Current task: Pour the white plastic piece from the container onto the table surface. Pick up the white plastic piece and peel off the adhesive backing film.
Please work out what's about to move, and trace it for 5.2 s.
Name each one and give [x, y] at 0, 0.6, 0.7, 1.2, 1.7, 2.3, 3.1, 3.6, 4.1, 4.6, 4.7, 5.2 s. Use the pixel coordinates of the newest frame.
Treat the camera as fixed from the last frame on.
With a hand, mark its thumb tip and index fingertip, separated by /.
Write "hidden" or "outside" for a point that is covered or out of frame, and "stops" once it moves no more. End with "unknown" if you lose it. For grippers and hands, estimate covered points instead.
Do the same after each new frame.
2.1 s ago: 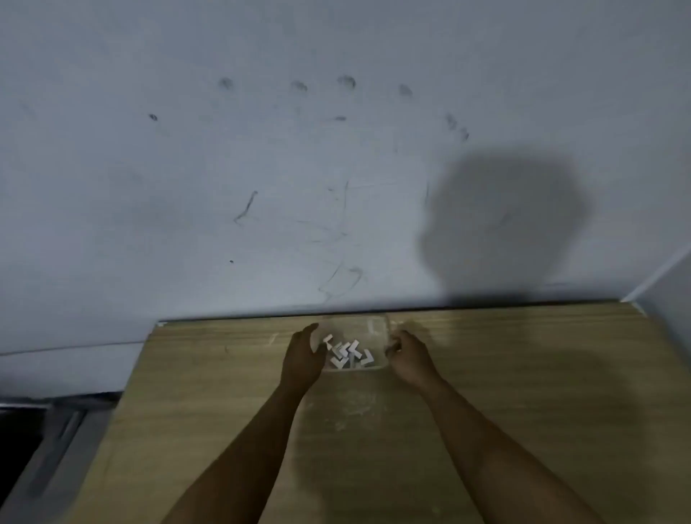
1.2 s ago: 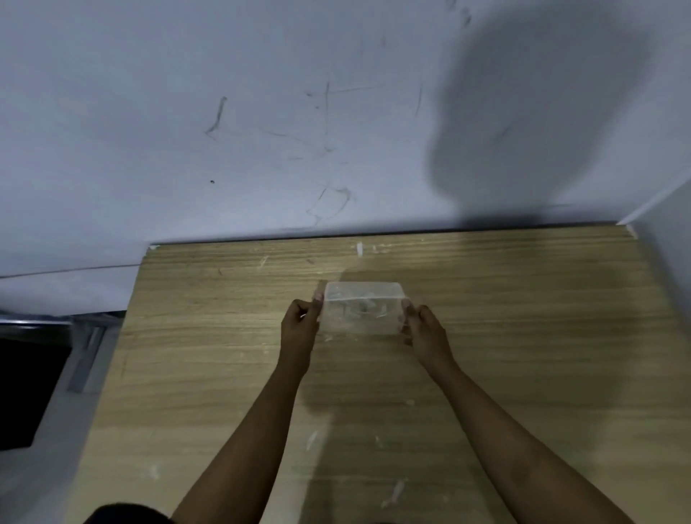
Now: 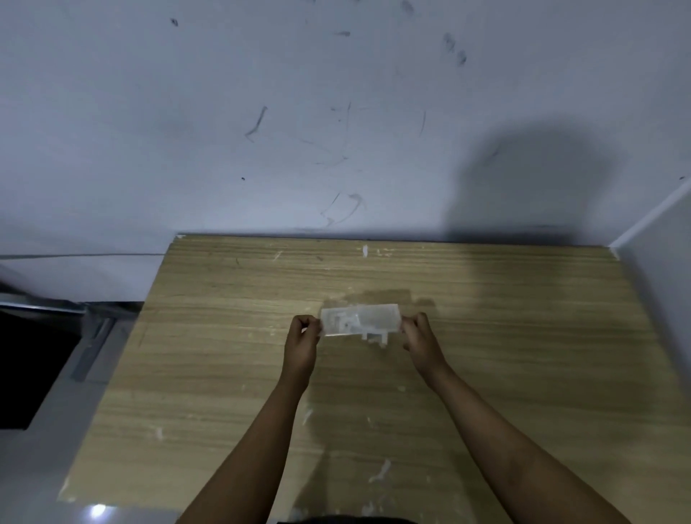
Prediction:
clear plastic container: [361, 320] [366, 329] [365, 323] [362, 281] stops
bunch of white L-shaped corner guards: [360, 328] [353, 351] stops
plastic corner guard: hidden [376, 347] [376, 347] [376, 347] [376, 347] [375, 346] [238, 368] [237, 376] [280, 370] [273, 360] [269, 359] [279, 348]
left hand: [318, 323]/[321, 328] [331, 340]/[330, 331] [332, 331]/[329, 322] [331, 283]/[325, 269] [318, 317]/[315, 297] [332, 380]/[338, 362] [222, 374]/[228, 361] [224, 362]/[237, 351] [270, 364]/[276, 351] [264, 366]/[263, 350] [261, 364]/[256, 348] [272, 361]/[271, 343]
right hand: [402, 321]/[402, 330] [401, 343]/[403, 335] [402, 333]/[403, 327] [405, 272]/[395, 276] [401, 317]/[395, 310] [382, 351]/[382, 346] [249, 373]/[251, 370] [255, 374]/[253, 363] [300, 366]/[295, 364] [298, 357]/[292, 354] [296, 354]/[291, 350] [295, 337]/[303, 331]

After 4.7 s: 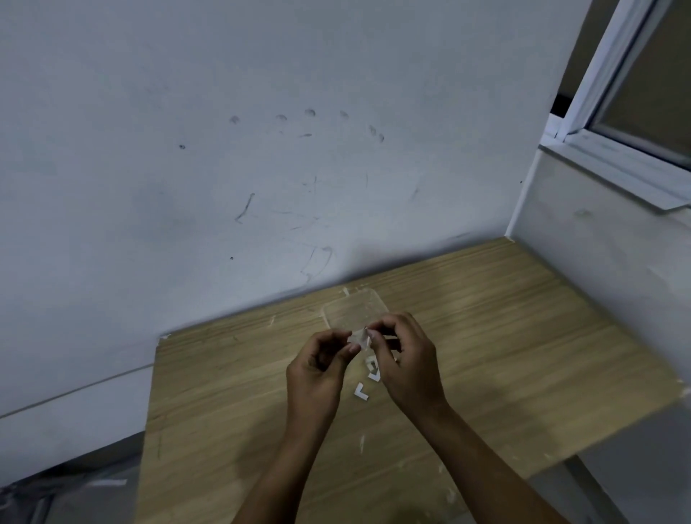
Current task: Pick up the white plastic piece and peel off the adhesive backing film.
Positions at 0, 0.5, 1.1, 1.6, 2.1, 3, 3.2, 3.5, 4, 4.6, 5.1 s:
plastic corner guard: [361, 339] [368, 324] [351, 317] [346, 321] [346, 322] [340, 302] [336, 300] [337, 298] [339, 297] [344, 308] [336, 293]
left hand: [355, 347]/[349, 335] [364, 339]/[360, 325] [352, 313]/[350, 309] [336, 312]/[342, 311] [333, 316]/[341, 313] [336, 296]/[330, 299] [336, 295]/[336, 298] [335, 295]/[337, 299] [336, 293]/[338, 297] [344, 306]/[344, 309] [336, 297]/[331, 298]
right hand: [375, 332]/[372, 329] [374, 315]/[380, 307] [357, 313]/[363, 305] [353, 310]/[359, 301] [352, 307]/[361, 296] [344, 296]/[371, 297] [341, 296]/[362, 296] [344, 299]/[368, 297] [346, 296]/[357, 288] [351, 308]/[368, 284] [346, 294]/[371, 274]

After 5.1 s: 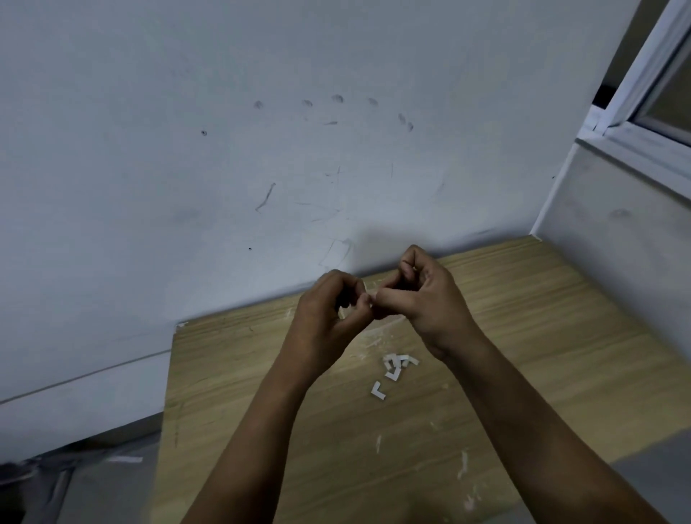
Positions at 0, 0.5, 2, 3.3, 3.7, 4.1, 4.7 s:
plastic corner guard: [368, 297] [363, 286] [371, 272] [463, 243] [454, 250] [450, 260] [456, 265]
left hand: [368, 301]/[362, 302] [363, 286]/[359, 291] [375, 279]/[379, 278] [464, 250]/[461, 249] [441, 253]/[451, 253] [435, 263]/[442, 266] [469, 275]/[451, 269]
right hand: [378, 299]/[406, 279] [371, 289]/[406, 280] [390, 274]/[421, 271] [472, 254]/[486, 238] [466, 256]/[491, 239] [466, 264]/[486, 242] [467, 269]/[484, 251]

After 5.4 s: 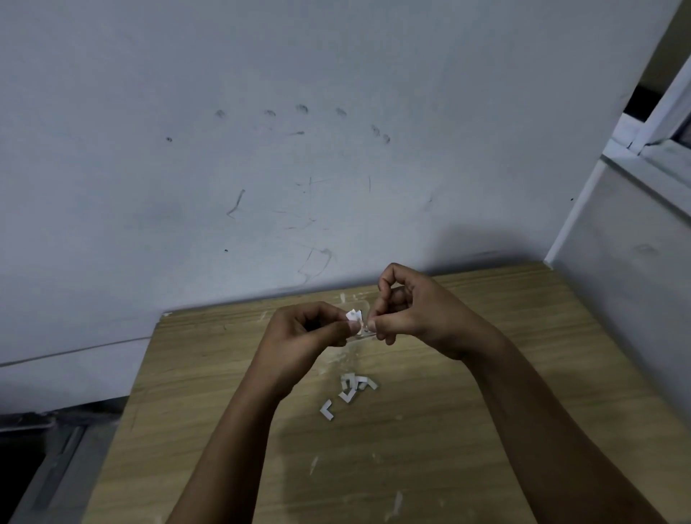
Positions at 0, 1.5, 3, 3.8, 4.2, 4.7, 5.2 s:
plastic corner guard: [355, 321] [346, 323] [346, 313] [352, 317] [350, 322] [341, 333] [313, 384]
white backing film strip: hidden hidden hidden [360, 312] [366, 314] [362, 325] [365, 367]
left hand: [354, 327]/[351, 329] [342, 339]/[344, 310] [345, 325]/[347, 300] [346, 325]/[349, 303] [341, 326]/[348, 308] [332, 335]/[339, 322] [307, 386]/[311, 375]
right hand: [373, 328]/[386, 300] [353, 330]/[349, 325] [339, 313]/[348, 312] [361, 311]/[359, 317] [367, 313]/[365, 320] [364, 322]/[366, 327] [374, 370]/[374, 372]

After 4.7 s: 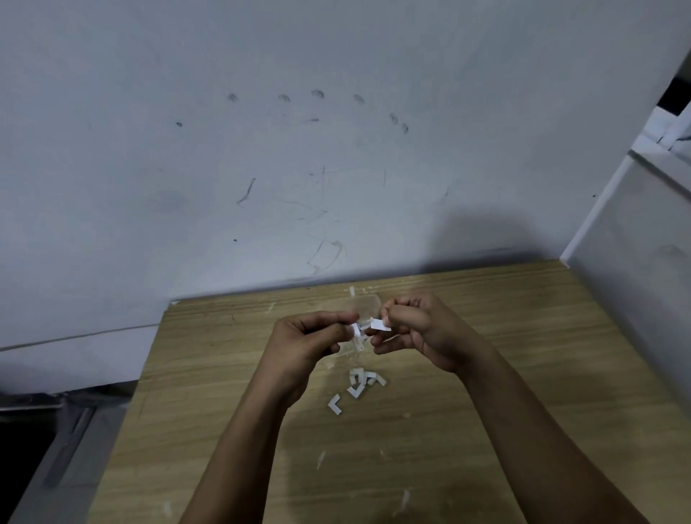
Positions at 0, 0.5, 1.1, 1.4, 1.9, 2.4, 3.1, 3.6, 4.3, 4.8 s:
plastic corner guard: [357, 333] [324, 381] [343, 426] [345, 433] [353, 443] [358, 443] [360, 446] [368, 445] [378, 429] [375, 423]
white backing film strip: [380, 325] [377, 366] [385, 441] [380, 450] [386, 443] [396, 458] [392, 453] stops
left hand: [348, 334]/[355, 322] [318, 383]/[323, 372] [337, 428]/[339, 420] [341, 432]/[342, 425] [349, 441]/[352, 434] [354, 441]/[355, 433] [355, 445]/[358, 437] [363, 444]/[366, 435] [375, 433]/[377, 423] [370, 427]/[375, 414]
right hand: [382, 322]/[384, 328] [386, 368]/[387, 371] [390, 444]/[385, 437] [388, 452]/[393, 444] [390, 444]/[383, 441] [395, 446]/[393, 444] [391, 451]/[389, 443] [384, 438]/[386, 433] [381, 430]/[381, 430] [384, 418]/[381, 415]

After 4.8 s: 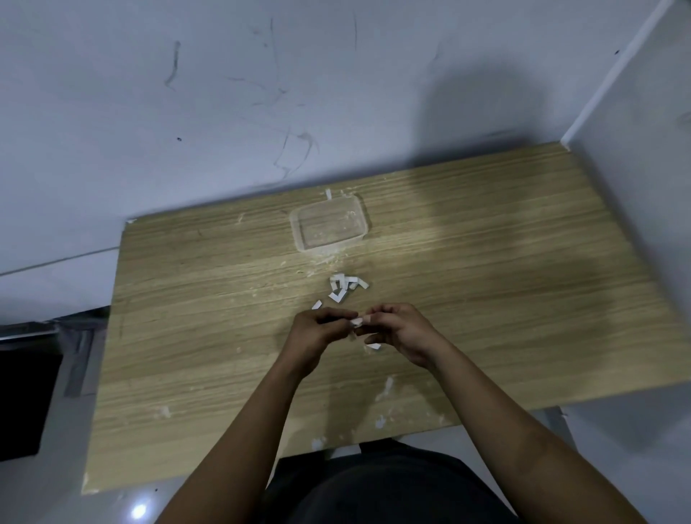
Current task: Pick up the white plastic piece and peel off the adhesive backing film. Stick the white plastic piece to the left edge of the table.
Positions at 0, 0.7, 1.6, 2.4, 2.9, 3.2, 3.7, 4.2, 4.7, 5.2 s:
plastic corner guard: [355, 325] [355, 317] [342, 311] [337, 333] [324, 340] [271, 345] [131, 376] [89, 313] [111, 233] [123, 222]
white backing film strip: [357, 322] [360, 315] [367, 336] [370, 344] [373, 345] [374, 346] [374, 346] [374, 346] hidden hidden
left hand: [350, 329]/[355, 317] [351, 320]/[357, 311] [337, 317]/[336, 306] [331, 340]/[331, 330] [317, 340]/[321, 338] [261, 341]/[272, 350] [115, 381]/[131, 376] [83, 317]/[92, 311] [104, 239]/[107, 235] [116, 226]/[115, 222]
right hand: [363, 320]/[360, 318] [366, 316]/[367, 312] [376, 336]/[375, 332] [377, 344]/[377, 338] [336, 346]/[330, 331] [285, 353]/[282, 348] [149, 376]/[148, 374] [94, 310]/[95, 307] [115, 232]/[120, 231] [132, 220]/[135, 219]

